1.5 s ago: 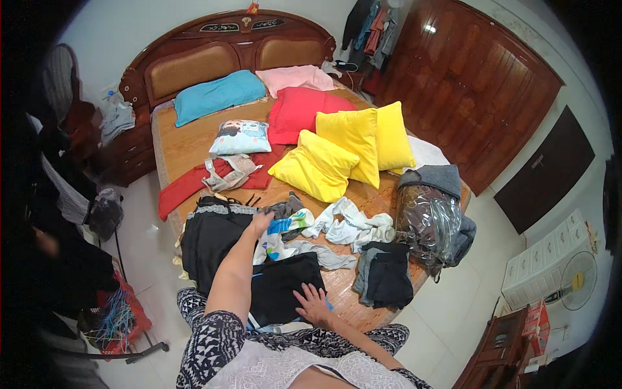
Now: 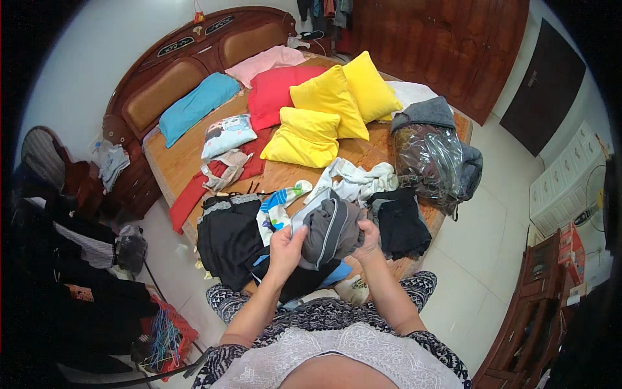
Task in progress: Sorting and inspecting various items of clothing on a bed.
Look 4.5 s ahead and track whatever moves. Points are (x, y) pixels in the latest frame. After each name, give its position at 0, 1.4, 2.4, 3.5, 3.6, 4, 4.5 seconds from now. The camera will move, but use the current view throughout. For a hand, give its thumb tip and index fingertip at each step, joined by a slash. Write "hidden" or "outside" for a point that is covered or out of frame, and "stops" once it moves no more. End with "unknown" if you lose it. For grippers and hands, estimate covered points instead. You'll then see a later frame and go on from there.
dark gray boxer briefs: (330, 231) (314, 269) (292, 216) (291, 234) (297, 231) (331, 238) (352, 231)
left hand: (306, 226)/(309, 224) (347, 270)/(352, 279) (230, 195)/(249, 183) (322, 213)/(321, 206) (324, 215)/(321, 201) (308, 220)/(304, 197) (331, 239)/(330, 231)
right hand: (362, 220)/(345, 210) (316, 265)/(309, 252) (373, 201)/(360, 188) (302, 255)/(306, 246) (318, 245)/(317, 236) (368, 197)/(352, 196) (382, 200)/(364, 195)

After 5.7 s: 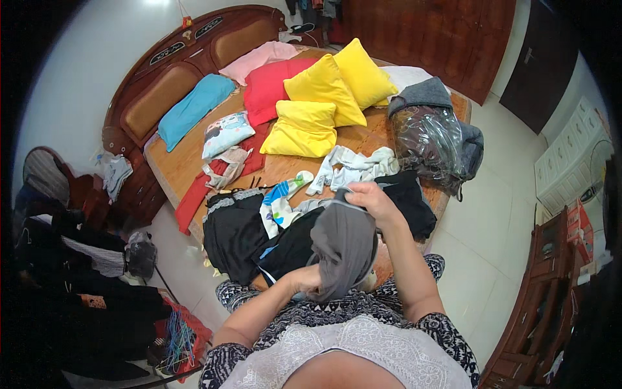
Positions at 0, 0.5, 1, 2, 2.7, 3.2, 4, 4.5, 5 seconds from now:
dark gray boxer briefs: (343, 243) (291, 208) (282, 199) (279, 221) (269, 227) (299, 210) (302, 233) (290, 189) (278, 187)
left hand: (336, 280)/(346, 268) (267, 183)/(291, 178) (248, 175)/(276, 169) (255, 188)/(282, 186) (225, 198)/(256, 189) (247, 229)/(266, 235) (314, 185)/(315, 185) (238, 158)/(243, 160) (191, 154)/(195, 162)
right hand: (349, 196)/(341, 197) (357, 177)/(349, 176) (334, 192)/(319, 187) (322, 211)/(310, 202) (311, 232)/(310, 237) (357, 165)/(351, 153) (317, 180)/(311, 174) (352, 176)/(346, 174) (363, 174)/(368, 172)

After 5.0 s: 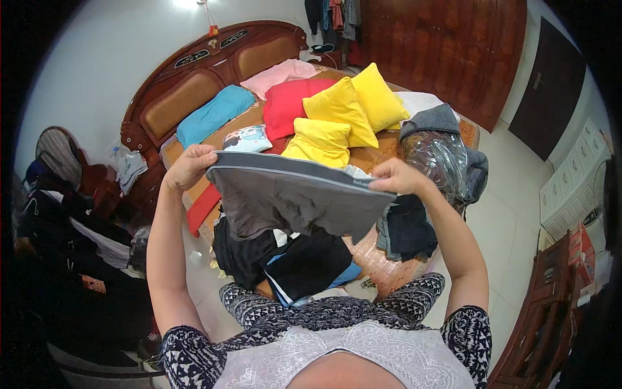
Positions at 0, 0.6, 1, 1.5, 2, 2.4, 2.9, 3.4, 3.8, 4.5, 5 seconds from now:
dark gray boxer briefs: (296, 194) (292, 215) (300, 186) (302, 208) (313, 213) (312, 211) (317, 221) (337, 205) (341, 220) (329, 256) (313, 266)
left hand: (219, 155)/(221, 163) (227, 187)/(222, 189) (245, 199)/(235, 179) (242, 210)/(243, 201) (271, 195)/(272, 196) (320, 196)/(311, 192) (317, 191)/(318, 185) (317, 201)/(320, 194) (322, 227)/(328, 221) (296, 245)/(304, 242) (264, 262)/(263, 260)
right hand: (374, 190)/(378, 189) (377, 203)/(377, 197) (378, 186)/(380, 168) (381, 195)/(379, 191) (362, 189)/(357, 191) (324, 186)/(318, 194) (350, 196)/(346, 179) (360, 182)/(356, 180) (364, 192)/(361, 193) (334, 279)/(332, 270) (309, 302)/(304, 296)

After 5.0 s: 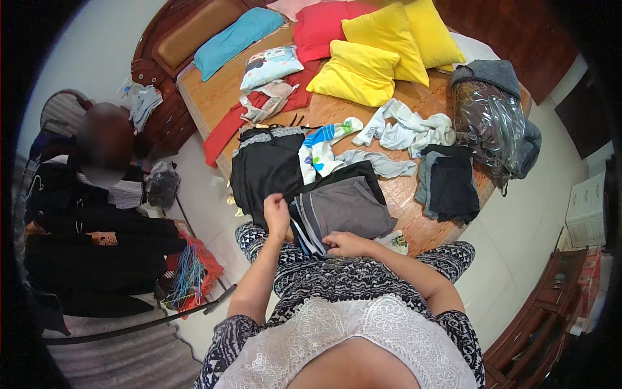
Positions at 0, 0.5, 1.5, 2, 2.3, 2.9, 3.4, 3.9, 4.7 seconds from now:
dark gray boxer briefs: (342, 210) (344, 207) (356, 179) (367, 78) (350, 90) (276, 93) (264, 168) (266, 173) (266, 173)
stack of black and blue underwear: (335, 199) (336, 200) (355, 204) (361, 115) (339, 128) (290, 127) (285, 177) (290, 181) (290, 181)
pale blue striped socks: (363, 281) (363, 281) (363, 281) (363, 281) (363, 281) (363, 281) (363, 281) (363, 281) (342, 209)
folded cream socks: (361, 248) (361, 248) (361, 248) (361, 248) (361, 248) (361, 248) (361, 248) (357, 246) (380, 228)
beige patterned socks: (394, 243) (394, 243) (393, 246) (384, 244) (400, 242) (400, 242) (400, 242) (400, 242) (409, 235)
left hand: (287, 199)/(286, 196) (304, 206)/(302, 217) (340, 176)/(345, 176) (336, 79)/(342, 78) (334, 79)/(333, 80) (243, 122)/(249, 120) (257, 196)/(259, 193) (274, 214)/(277, 218) (322, 209)/(325, 209)
right hand: (332, 250)/(328, 242) (337, 235)/(335, 225) (407, 232)/(404, 228) (388, 250)/(386, 233) (364, 258)/(356, 240) (373, 253)/(360, 247) (365, 253)/(364, 239) (374, 256)/(362, 249) (407, 212)/(412, 201)

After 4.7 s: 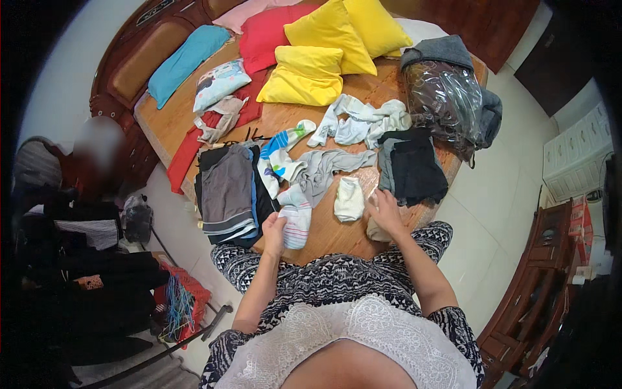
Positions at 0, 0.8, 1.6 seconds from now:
pale blue striped socks: (294, 217) (320, 234) (314, 232)
light gray garment: (326, 168) (325, 170) (330, 151)
left hand: (288, 218)/(291, 217) (308, 242)/(310, 240) (303, 162)/(310, 157)
right hand: (373, 204)/(377, 192) (348, 184)/(347, 175) (352, 105)/(342, 108)

